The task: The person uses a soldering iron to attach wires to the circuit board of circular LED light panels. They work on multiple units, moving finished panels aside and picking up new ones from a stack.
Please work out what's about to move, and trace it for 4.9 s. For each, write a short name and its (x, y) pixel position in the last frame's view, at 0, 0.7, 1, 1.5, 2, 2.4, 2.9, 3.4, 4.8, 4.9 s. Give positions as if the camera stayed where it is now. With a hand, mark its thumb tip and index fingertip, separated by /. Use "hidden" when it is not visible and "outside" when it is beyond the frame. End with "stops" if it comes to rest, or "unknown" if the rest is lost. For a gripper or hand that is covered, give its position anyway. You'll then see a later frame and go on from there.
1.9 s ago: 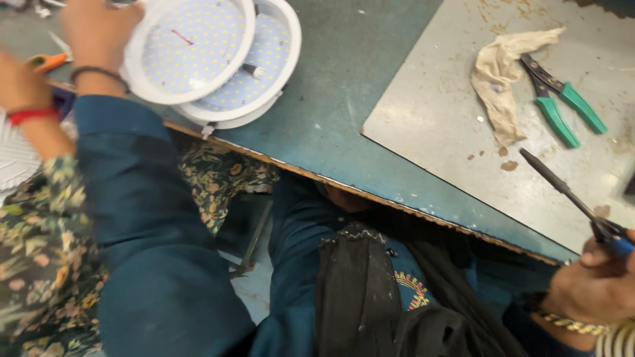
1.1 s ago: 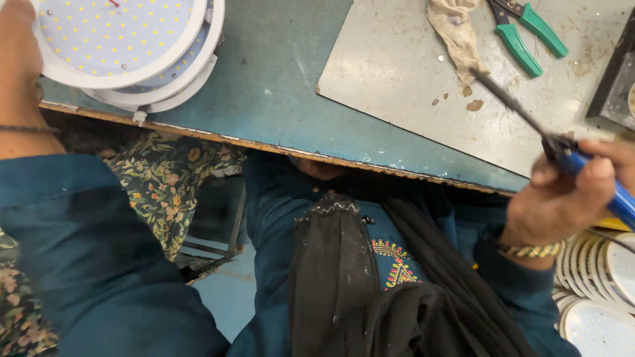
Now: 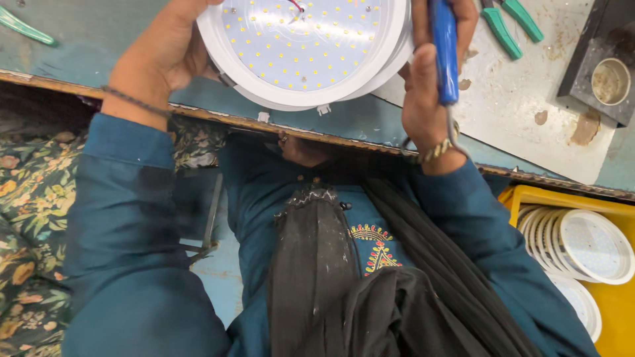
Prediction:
blue soldering iron: (442, 25) outside (594, 83) outside outside outside outside outside outside outside
round white LED panel: (302, 30) (349, 28) (422, 101) (460, 124) (472, 134) (472, 134) (463, 127) (468, 128) (477, 125) (478, 125)
round white LED panel: (322, 35) (408, 67) (446, 82) (474, 81) stops
left hand: outside/(243, 10) (279, 84)/(291, 47) (358, 127)/(368, 103) (426, 131)/(442, 113) (437, 147)/(447, 130) (452, 147)/(456, 138) (460, 141)/(460, 135) (449, 147)/(469, 147) (459, 145)/(460, 140) (456, 151)/(459, 143)
right hand: (424, 54)/outside (437, 44)/outside (495, 127)/(595, 82) (521, 140)/outside (546, 110)/outside (548, 113)/outside (543, 111)/outside (549, 112)/outside (561, 111)/outside (562, 111)/outside

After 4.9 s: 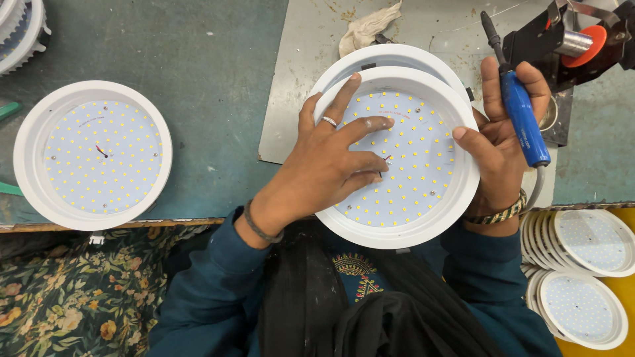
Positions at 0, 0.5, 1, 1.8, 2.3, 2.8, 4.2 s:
blue soldering iron: (510, 81) (507, 82) (575, 88) (533, 157) (514, 160) (528, 158) (534, 97)
round white LED panel: (391, 159) (390, 158) (383, 147) (372, 142) (374, 141) (371, 140) (365, 150)
left hand: (378, 185)/(378, 178) (382, 167)/(373, 163) (371, 155)/(366, 154) (361, 146)/(358, 148) (362, 146)/(359, 149) (361, 147)/(359, 150) (339, 155)/(334, 128)
right hand: (456, 132)/(524, 72) (457, 133)/(525, 72) (514, 130)/(590, 95) (576, 155)/(578, 145) (546, 147)/(560, 139) (568, 150)/(583, 145) (563, 139)/(562, 95)

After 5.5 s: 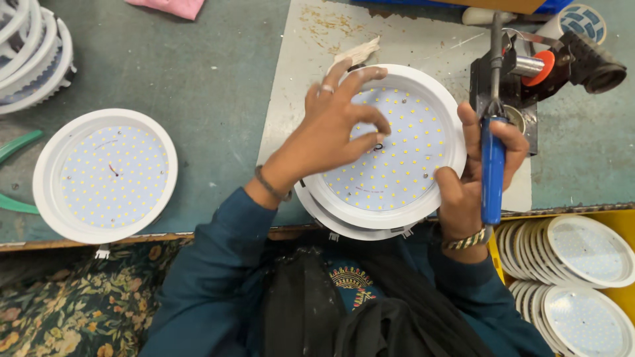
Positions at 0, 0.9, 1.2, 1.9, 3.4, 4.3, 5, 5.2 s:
blue soldering iron: (494, 117) (503, 141) (510, 154) (497, 138) (574, 96) (507, 122) (512, 124) (506, 125)
round white LED panel: (383, 147) (385, 153) (386, 154) (377, 148) (371, 141) (365, 142) (371, 140) (371, 140)
left hand: (380, 137)/(380, 132) (370, 164)/(374, 156) (387, 170)/(385, 164) (373, 159)/(370, 160) (374, 142)/(368, 146) (368, 146)/(365, 149) (370, 146)/(370, 147) (371, 146)/(371, 149)
right hand: (441, 170)/(489, 134) (442, 185)/(499, 160) (443, 194)/(505, 172) (434, 178)/(493, 154) (616, 91)/(593, 102) (521, 101)/(514, 113) (525, 106)/(521, 120) (518, 106)/(515, 119)

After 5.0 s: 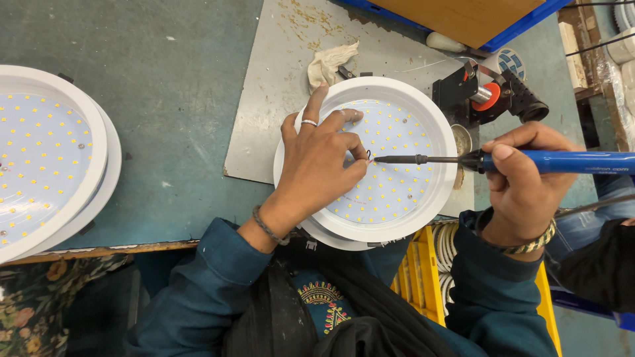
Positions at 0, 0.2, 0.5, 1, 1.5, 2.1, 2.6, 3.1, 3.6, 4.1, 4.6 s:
blue soldering iron: (490, 161) (486, 161) (490, 163) (478, 164) (494, 163) (439, 176) (409, 178) (425, 160) (412, 134) (404, 135) (402, 134)
round white LED panel: (373, 160) (373, 159) (371, 161) (370, 161) (368, 160) (349, 146) (143, 41) (115, 30) stops
round white LED panel: (353, 173) (353, 173) (353, 173) (353, 173) (353, 173) (353, 173) (343, 164) (360, 166) (356, 172) stops
left hand: (359, 164)/(357, 166) (360, 165)/(358, 167) (358, 166)/(357, 169) (357, 167)/(354, 170) (355, 166)/(351, 170) (309, 98)/(296, 82) (118, 84)/(76, 66) (333, 172)/(343, 167) (343, 187)/(347, 177) (346, 174)/(341, 171) (348, 183)/(344, 180)
right hand: (504, 148)/(495, 158) (499, 146)/(491, 157) (504, 150)/(496, 160) (491, 148)/(486, 158) (524, 155)/(513, 155) (396, 202)/(444, 179) (371, 207)/(414, 176) (386, 202)/(425, 164) (396, 184)/(413, 135) (394, 184)/(404, 138) (396, 179)/(402, 134)

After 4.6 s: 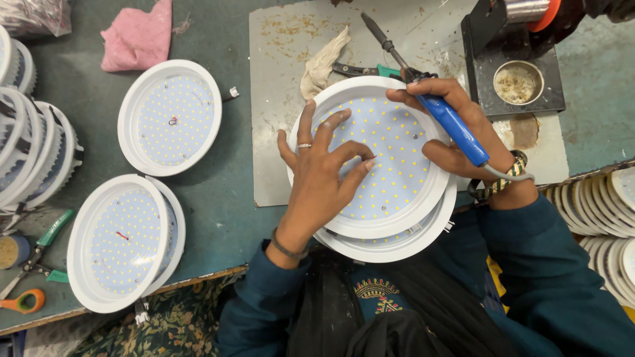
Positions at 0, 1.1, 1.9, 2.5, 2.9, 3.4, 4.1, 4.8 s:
blue soldering iron: (420, 86) (462, 86) (473, 141) (470, 141) (471, 122) (424, 52) (507, 167) (501, 220)
round white LED panel: (369, 158) (371, 153) (364, 153) (364, 152) (363, 155) (378, 164) (369, 185) (374, 189)
left hand: (372, 167)/(367, 165) (362, 167)/(357, 166) (354, 167)/(352, 169) (352, 166)/(352, 168) (347, 169)/(349, 168) (375, 263)/(362, 249) (362, 217)/(351, 185) (372, 199)/(373, 196)
right hand: (434, 142)/(414, 91) (456, 134)/(465, 85) (483, 126)/(478, 130) (479, 128)/(475, 126) (492, 110)/(482, 104) (422, 106)/(434, 42) (442, 211)/(503, 184) (422, 257)/(485, 241)

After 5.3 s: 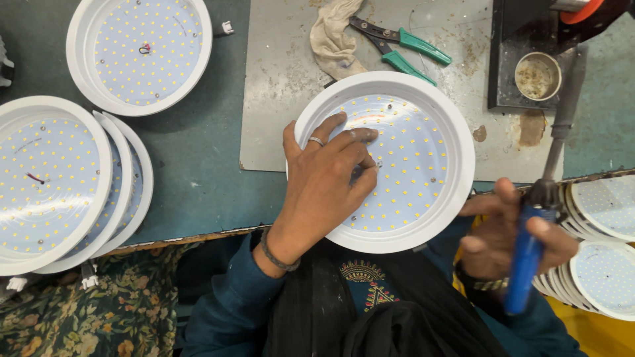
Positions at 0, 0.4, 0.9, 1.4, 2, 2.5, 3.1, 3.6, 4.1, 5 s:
blue soldering iron: (541, 204) (553, 185) (509, 175) (517, 171) (503, 172) (505, 174) (526, 172) (559, 163) (583, 145) (443, 178)
round white LED panel: (381, 163) (382, 162) (385, 161) (383, 160) (382, 163) (383, 163) (383, 164) (386, 165) (210, 30) (168, 45)
round white LED panel: (377, 154) (377, 154) (377, 154) (377, 154) (377, 154) (377, 154) (377, 154) (377, 154) (377, 154) (364, 160)
left hand: (372, 169)/(366, 170) (371, 168)/(365, 170) (374, 165)/(369, 164) (375, 166)/(371, 164) (375, 169)/(369, 171) (375, 170)/(368, 173) (377, 171)/(371, 171) (337, 121)/(319, 91) (169, 79)/(140, 66) (362, 163)/(356, 154)
right hand: (469, 236)/(533, 223) (574, 238)/(584, 186) (539, 165)/(526, 165) (544, 161)/(530, 160) (529, 157)/(518, 155) (532, 160)/(520, 160) (566, 162)/(546, 164) (602, 172)/(586, 171) (616, 170)/(598, 170) (406, 212)/(434, 187)

